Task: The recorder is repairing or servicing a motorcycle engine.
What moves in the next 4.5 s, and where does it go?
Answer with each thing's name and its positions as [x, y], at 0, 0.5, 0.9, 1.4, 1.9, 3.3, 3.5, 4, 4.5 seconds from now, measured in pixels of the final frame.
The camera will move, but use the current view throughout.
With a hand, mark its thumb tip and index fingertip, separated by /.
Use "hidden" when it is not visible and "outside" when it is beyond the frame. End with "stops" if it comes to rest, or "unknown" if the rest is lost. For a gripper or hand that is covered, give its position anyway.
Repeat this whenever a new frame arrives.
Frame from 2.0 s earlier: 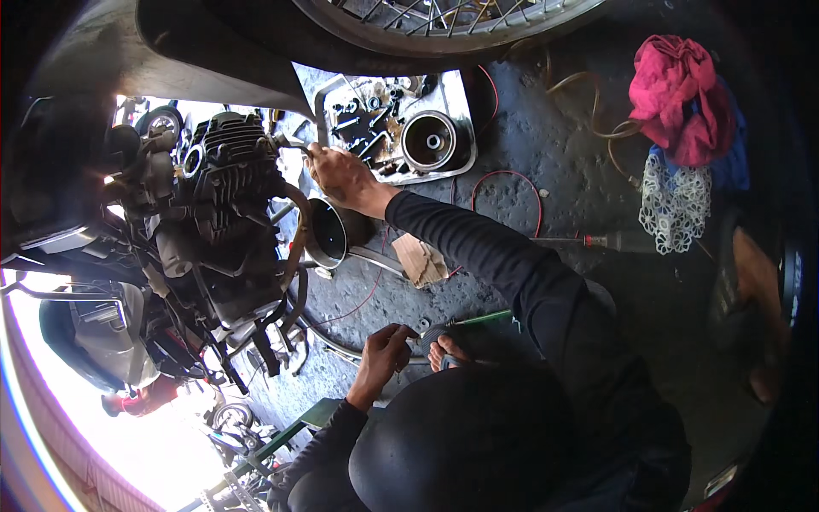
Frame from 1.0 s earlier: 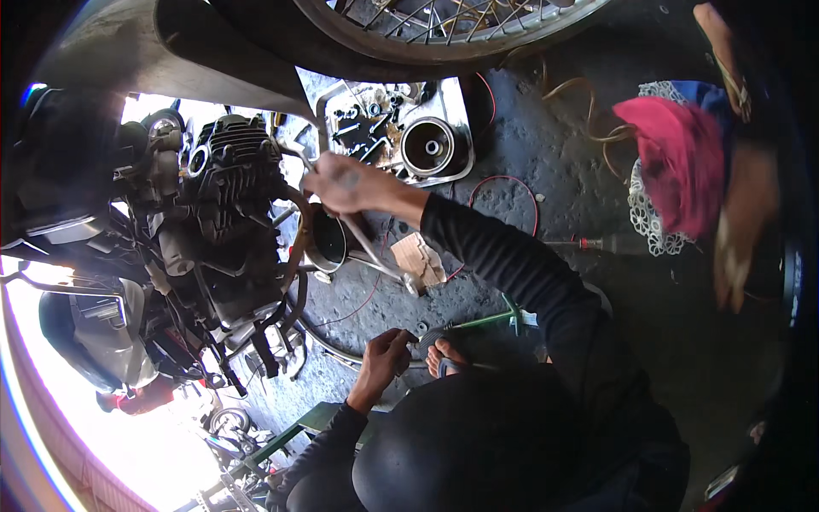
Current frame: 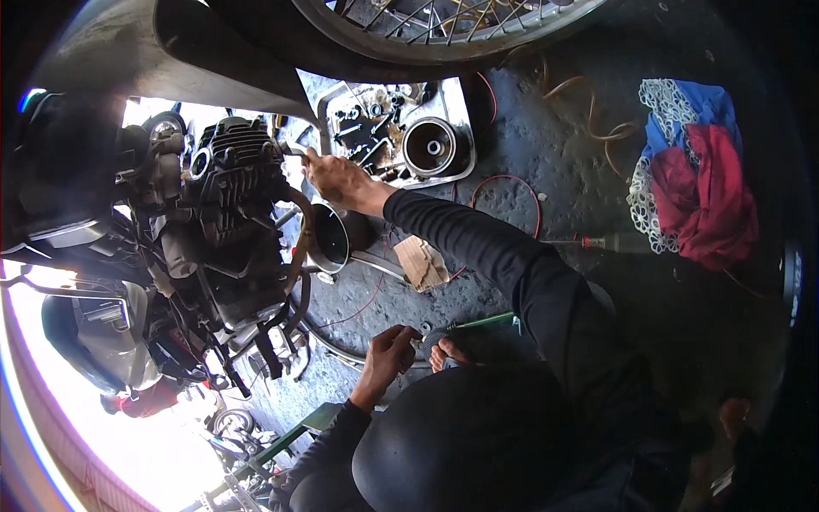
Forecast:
long silver offset ring wrench: [335, 183] [366, 219] [344, 191] [344, 204] [368, 216] [360, 215] [361, 215] [344, 203] [352, 221]
right hand: [312, 178]/[313, 165] [324, 176]/[335, 191] [314, 175]/[317, 164] [312, 186]/[316, 175] [328, 174]/[335, 187] [319, 179]/[332, 191] [329, 178]/[337, 187] [329, 201]/[323, 186] [312, 190]/[321, 186]

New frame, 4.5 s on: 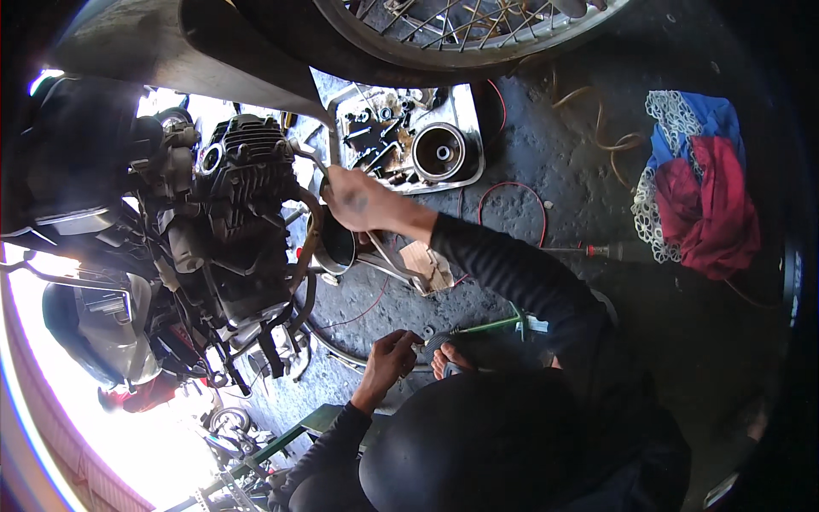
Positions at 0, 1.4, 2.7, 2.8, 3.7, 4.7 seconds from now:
right hand: [322, 191]/[331, 187] [331, 195]/[329, 176] [333, 213]/[340, 208] [337, 204]/[346, 199] [338, 202]/[343, 175] [335, 200]/[330, 181]

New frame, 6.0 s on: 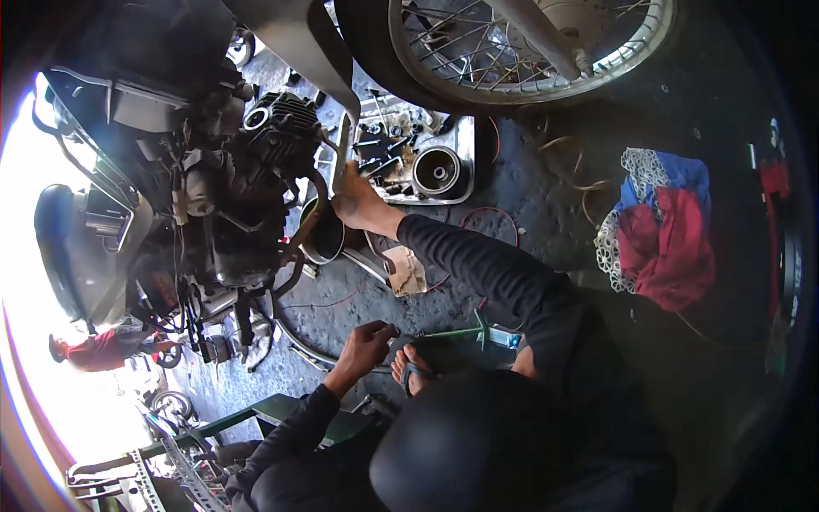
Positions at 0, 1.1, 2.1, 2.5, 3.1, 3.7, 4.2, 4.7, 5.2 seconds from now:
long silver offset ring wrench: [358, 216] [397, 208] [571, 236] stops
round metal valve cap: hidden hidden [330, 215] [291, 105] [286, 101] [281, 104] [285, 102] [286, 100] [280, 104]
left hand: [393, 330]/[396, 339] [426, 313]/[428, 325] [294, 209]/[336, 173] [313, 219]/[359, 199] [372, 216]/[409, 215] [374, 215]/[411, 215] [372, 217]/[408, 217] [377, 215]/[414, 216] [379, 216]/[413, 217]
right hand: [339, 199]/[354, 165] [377, 195]/[384, 186] [339, 227]/[323, 218] [286, 108]/[295, 96] [276, 103]/[287, 90] [278, 104]/[283, 92] [282, 105]/[289, 83] [286, 102]/[289, 79] [278, 105]/[284, 89]

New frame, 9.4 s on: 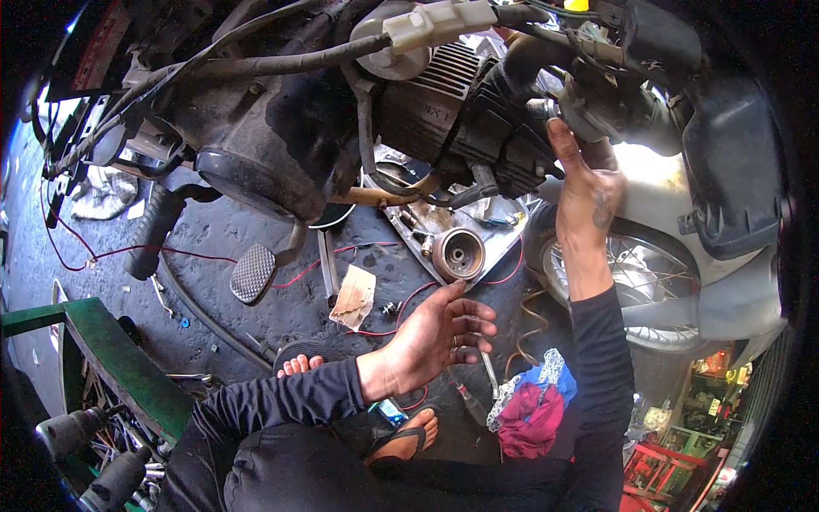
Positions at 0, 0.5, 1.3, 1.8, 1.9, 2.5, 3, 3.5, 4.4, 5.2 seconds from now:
right hand: [553, 132]/[565, 117] [557, 129]/[568, 115] [555, 134]/[559, 139] [551, 133]/[561, 121] [554, 135]/[562, 121] [554, 129]/[564, 116] [550, 128]/[561, 119] [546, 128]/[561, 116] [549, 121]/[560, 118] [547, 123]/[554, 114]

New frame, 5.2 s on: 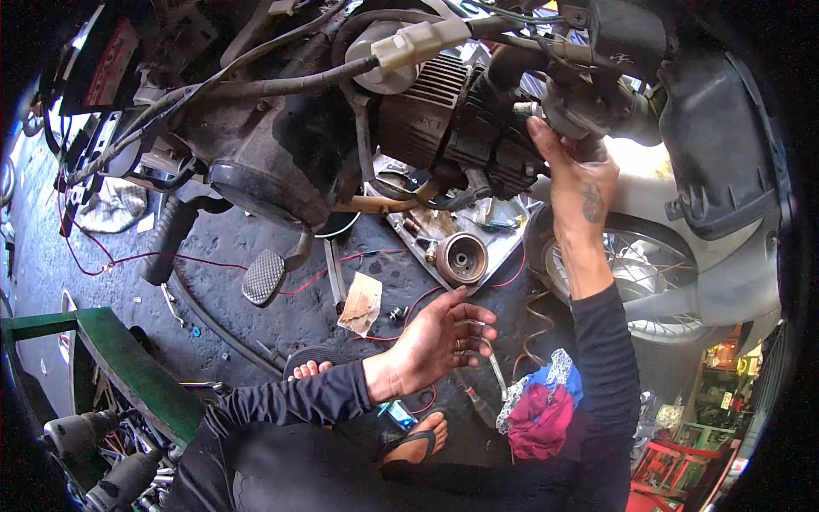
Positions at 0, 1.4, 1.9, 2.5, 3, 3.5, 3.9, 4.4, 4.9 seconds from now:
long silver offset ring wrench: [498, 370] [498, 370] [498, 370] [498, 370] [498, 370] [501, 362] [585, 333] [615, 255] [608, 239]
crumpled pink rag: [540, 421] [540, 421] [540, 421] [547, 417] [586, 430] [591, 448] stops
right hand: [534, 125]/[542, 116] [536, 126]/[550, 120] [537, 125]/[554, 122] [540, 414]/[555, 403] [520, 398]/[530, 392] [491, 369]/[498, 365] [558, 344]/[550, 343] [589, 249]/[569, 246] [590, 232]/[566, 228]

